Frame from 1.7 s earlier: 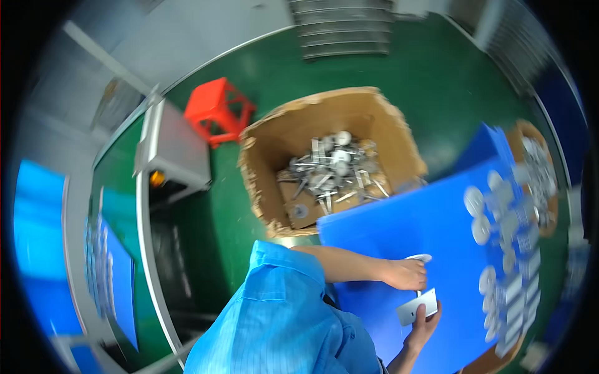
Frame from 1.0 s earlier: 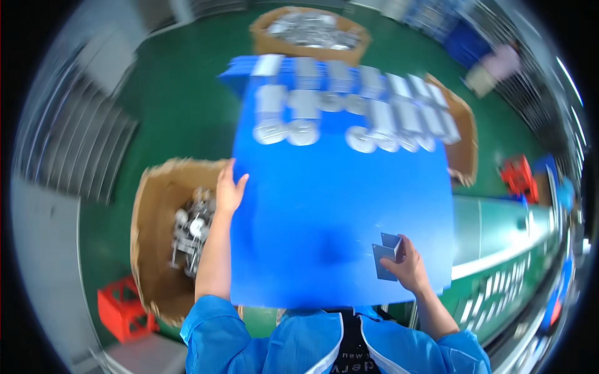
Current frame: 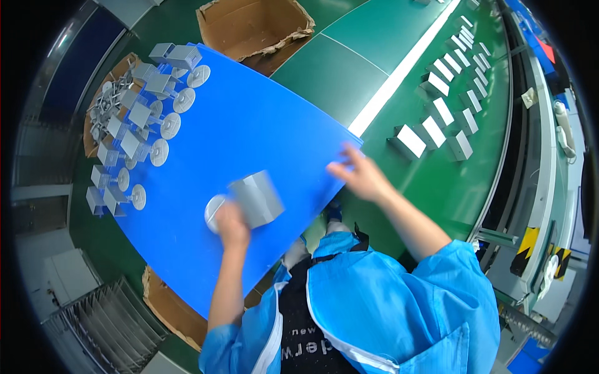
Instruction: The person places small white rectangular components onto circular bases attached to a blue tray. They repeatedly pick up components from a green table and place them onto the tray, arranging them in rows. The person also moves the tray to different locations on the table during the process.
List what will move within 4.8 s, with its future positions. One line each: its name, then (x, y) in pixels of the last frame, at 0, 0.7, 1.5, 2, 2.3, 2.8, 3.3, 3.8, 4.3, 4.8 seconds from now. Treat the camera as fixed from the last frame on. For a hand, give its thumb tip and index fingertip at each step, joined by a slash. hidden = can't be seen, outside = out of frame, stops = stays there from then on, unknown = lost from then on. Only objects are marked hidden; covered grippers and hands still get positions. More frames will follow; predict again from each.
silver-white rectangular component: (256, 198) (451, 174) (460, 165) stops
silver-white rectangular component: (114, 199) (114, 199) (134, 188) (166, 243) (235, 171) (421, 189) (437, 171) (442, 168) stops
silver-white rectangular component: (101, 177) (101, 177) (101, 177) (101, 177) (101, 177) (101, 177) (177, 218) (262, 260) (391, 150) (405, 145)
silver-white rectangular component: (95, 199) (95, 199) (95, 199) (95, 199) (95, 199) (95, 199) (151, 219) (162, 215) stops
grey stand with circular base: (218, 213) (149, 264) hidden hidden hidden hidden hidden hidden hidden hidden
grey stand with circular base: (138, 196) (138, 196) (160, 197) (162, 286) hidden hidden hidden hidden hidden hidden
grey stand with circular base: (123, 179) (123, 179) (123, 179) (123, 179) (123, 179) (131, 186) (202, 213) (239, 227) (158, 285) hidden
grey stand with circular base: hidden hidden (113, 199) (113, 199) (113, 199) (122, 207) (145, 207) (186, 207) stops
left hand: (235, 212)/(236, 207) (159, 253)/(150, 250) (162, 189)/(163, 186) (175, 284)/(177, 283) (134, 234)/(127, 231) (139, 187)/(132, 184) (204, 219)/(195, 205) (257, 236)/(256, 224) (163, 285)/(159, 286) (187, 242)/(177, 239)
right hand: (334, 170)/(346, 146) (445, 186)/(459, 171) (300, 194)/(289, 150) (201, 241)/(195, 213) (248, 179)/(261, 158) (413, 208)/(434, 204) (431, 186)/(448, 176) (275, 248)/(248, 230) (380, 147)/(395, 135) (414, 133)/(429, 141)

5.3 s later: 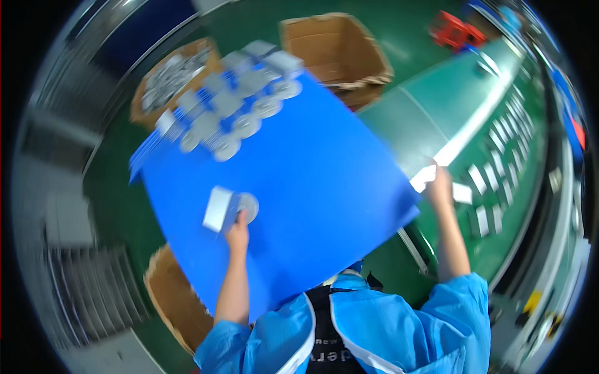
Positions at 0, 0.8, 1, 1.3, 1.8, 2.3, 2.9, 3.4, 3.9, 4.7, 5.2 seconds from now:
silver-white rectangular component: (219, 209) (477, 241) (478, 244) (497, 274) stops
left hand: (245, 214)/(238, 212) (190, 229)/(181, 222) (196, 217)/(188, 209) (265, 198)/(262, 189) (402, 335)/(404, 331) outside outside outside outside outside outside
right hand: (428, 179)/(429, 164) (453, 240)/(469, 233) (455, 237)/(472, 234) (413, 311)/(424, 309) outside outside outside outside outside outside outside

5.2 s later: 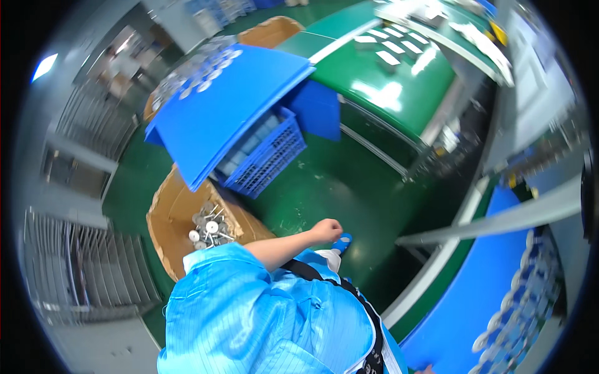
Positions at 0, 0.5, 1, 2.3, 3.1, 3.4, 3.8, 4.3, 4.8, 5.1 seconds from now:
silver-white rectangular component: hidden (189, 68) (189, 68) (194, 88) (235, 79) (254, 76) (324, 60) (365, 50) stops
silver-white rectangular component: hidden hidden (181, 66) (181, 66) (181, 66) (181, 66) (185, 89) (221, 90) (246, 61) (256, 71)
silver-white rectangular component: hidden (169, 79) (169, 79) (169, 79) (169, 79) (169, 79) (168, 98) (196, 93) stops
grey stand with circular base: hidden (199, 81) (199, 81) (184, 109) hidden hidden hidden hidden hidden hidden
grey stand with circular base: hidden hidden hidden (182, 72) (182, 72) (194, 78) (198, 96) (232, 89) (228, 74) (229, 76)
grey stand with circular base: hidden (180, 90) (180, 90) (180, 90) (180, 90) (183, 97) (183, 112) (211, 107) stops
left hand: (342, 233)/(342, 235) (262, 152)/(260, 147) (226, 147)/(218, 143) (198, 108)/(196, 103) (185, 100)/(178, 97) (198, 84)/(191, 86) (198, 110)/(194, 111) (236, 109)/(229, 108) (240, 97)/(239, 91) (236, 101)/(235, 98)
right hand: (441, 354)/(432, 358) (400, 216)/(407, 230) (336, 117)/(345, 117) (202, 98)/(206, 90) (242, 84)/(247, 91) (260, 82)/(264, 88) (326, 71)/(335, 69) (342, 60)/(342, 47) (249, 70)/(261, 66) (261, 76)/(262, 73)

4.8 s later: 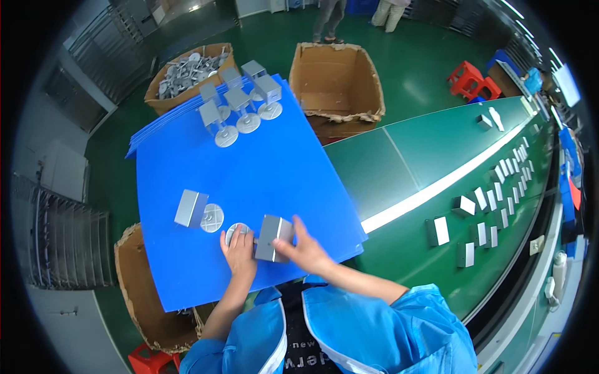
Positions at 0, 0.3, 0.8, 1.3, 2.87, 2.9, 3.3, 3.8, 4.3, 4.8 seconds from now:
silver-white rectangular component: (273, 237) (282, 263) (420, 248) (432, 240) stops
silver-white rectangular component: (191, 209) (191, 209) (191, 209) (201, 223) (413, 245) stops
silver-white rectangular component: (211, 114) (211, 114) (211, 114) (211, 114) (285, 239) (290, 243) (459, 259) (447, 273) stops
silver-white rectangular component: (237, 99) (237, 99) (237, 99) (237, 99) (237, 99) (237, 99) (237, 99) (237, 99) (230, 107) (197, 184)
grey stand with circular base: (239, 236) (238, 240) (127, 272) hidden hidden hidden hidden hidden hidden hidden
grey stand with circular base: (212, 218) (212, 218) (212, 218) (184, 221) hidden hidden hidden hidden hidden hidden
grey stand with circular base: (226, 136) (226, 136) (226, 136) (226, 136) (241, 250) (244, 253) (170, 241) hidden hidden hidden
grey stand with circular base: (248, 122) (248, 122) (248, 122) (248, 122) (248, 122) (248, 122) (248, 122) (248, 122) (248, 122) (219, 200)
left hand: (251, 244)/(252, 234) (244, 247)/(244, 241) (168, 254)/(150, 241) (201, 226)/(199, 217) (266, 253)/(264, 253) (266, 258)/(260, 258) (173, 234)/(175, 235) (137, 253)/(125, 243) (201, 225)/(198, 216) (214, 201)/(210, 194)
right hand: (273, 245)/(296, 217) (287, 268)/(293, 234) (418, 246)/(437, 224) (202, 233)/(220, 204) (289, 261)/(289, 226) (293, 264)/(295, 230) (445, 267)/(461, 264) (400, 206)/(407, 189) (244, 104)/(229, 105) (208, 198)/(197, 172)

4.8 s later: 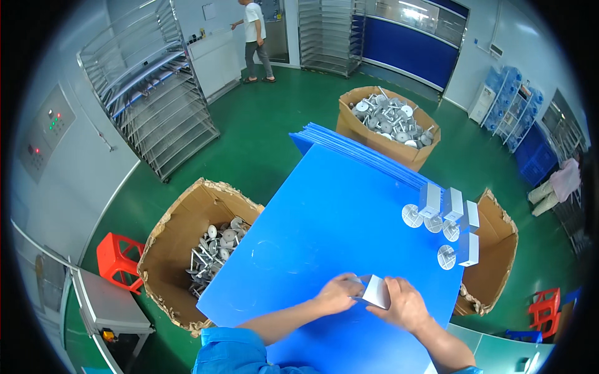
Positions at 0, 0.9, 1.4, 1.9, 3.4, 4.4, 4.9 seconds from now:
silver-white rectangular component: (376, 292) outside outside outside stops
silver-white rectangular component: (453, 204) (453, 204) (432, 256) (380, 337) outside stops
silver-white rectangular component: (430, 200) (430, 200) (396, 233) (381, 257) (391, 349) outside outside
silver-white rectangular component: (468, 249) (468, 249) (468, 249) (468, 249) (468, 249) (461, 248) (429, 323)
grey stand with circular base: (433, 223) (436, 224) (408, 265) (377, 344) hidden hidden hidden
grey stand with circular base: (412, 215) (406, 215) (381, 248) (380, 277) (391, 342) hidden hidden
grey stand with circular base: (446, 257) (446, 257) (446, 257) (446, 257) (446, 257) (444, 259) (411, 292)
left hand: (356, 296)/(360, 288) (422, 237)/(423, 220) (377, 271)/(391, 257) (362, 335)/(366, 325) (380, 338)/(386, 338) (435, 260)/(437, 241) (405, 302)/(409, 302)
right hand: (372, 311)/(388, 283) outside outside (389, 370)/(414, 358) (399, 368)/(394, 360) outside (407, 329)/(425, 323)

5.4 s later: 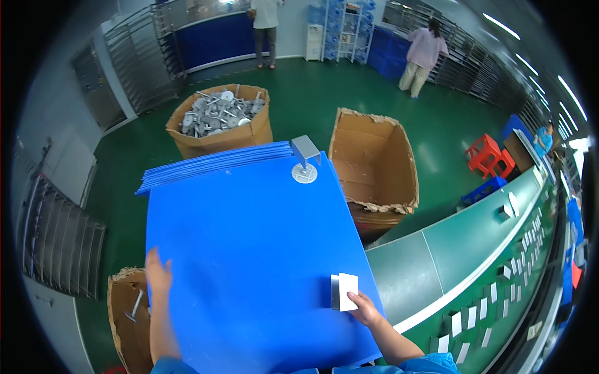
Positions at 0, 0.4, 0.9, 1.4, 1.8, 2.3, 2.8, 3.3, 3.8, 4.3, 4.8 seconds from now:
blue tray sheet: (257, 262) (257, 262) (257, 262) (257, 262) (257, 262) (257, 262) (256, 266) (257, 261) (284, 261) hidden hidden
silver-white rectangular component: (344, 292) (362, 294) (420, 344) (429, 355) (429, 355) (429, 355) (429, 355) (429, 355) (429, 355) hidden hidden
silver-white rectangular component: (305, 149) (299, 147) (303, 175) (383, 324) (449, 370) (447, 363) (449, 368) (449, 368) (449, 368) hidden hidden
grey stand with circular base: (304, 172) (303, 172) (309, 198) (361, 302) (307, 286) (135, 314) hidden hidden hidden hidden hidden
left hand: (170, 261)/(158, 247) (302, 179)/(291, 164) (310, 190)/(304, 191) (355, 307)/(360, 304) (291, 278)/(290, 277) (134, 310)/(128, 308) (160, 323)/(149, 320) (157, 320)/(154, 315) (187, 285)/(184, 277) outside outside
right hand: (348, 294)/(340, 291) (379, 295)/(357, 290) (411, 354)/(426, 348) (383, 343)/(415, 319) (434, 370)/(442, 358) (439, 360)/(451, 361) (369, 306)/(387, 299) (351, 316)/(370, 315) (309, 367)/(321, 366) outside unknown

